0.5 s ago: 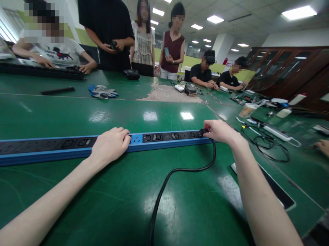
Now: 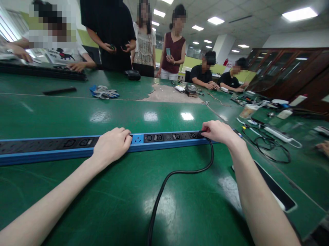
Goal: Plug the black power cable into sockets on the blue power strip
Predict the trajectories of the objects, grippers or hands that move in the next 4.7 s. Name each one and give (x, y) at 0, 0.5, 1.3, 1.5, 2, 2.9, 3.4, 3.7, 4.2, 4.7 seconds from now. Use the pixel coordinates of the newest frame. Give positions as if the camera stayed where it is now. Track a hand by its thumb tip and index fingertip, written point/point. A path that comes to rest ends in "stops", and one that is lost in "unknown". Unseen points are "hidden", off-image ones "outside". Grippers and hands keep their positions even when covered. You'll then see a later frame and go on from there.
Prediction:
black power cable with plug: (175, 172) (175, 173) (175, 172) (175, 172) (177, 170) (204, 175) stops
right hand: (203, 134)/(204, 132) (204, 134)/(203, 133) (202, 132)/(206, 132) (202, 131)/(207, 133) (211, 120)/(216, 122) (221, 132)/(226, 132) stops

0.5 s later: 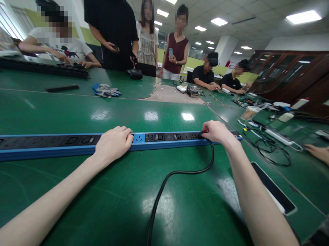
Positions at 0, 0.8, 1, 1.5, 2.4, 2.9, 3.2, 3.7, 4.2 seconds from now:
black power cable with plug: (175, 172) (175, 172) (175, 172) (177, 170) (204, 175) stops
right hand: (204, 134)/(204, 133) (202, 133)/(207, 133) (203, 131)/(207, 133) (212, 120)/(217, 123) (222, 132)/(226, 133) stops

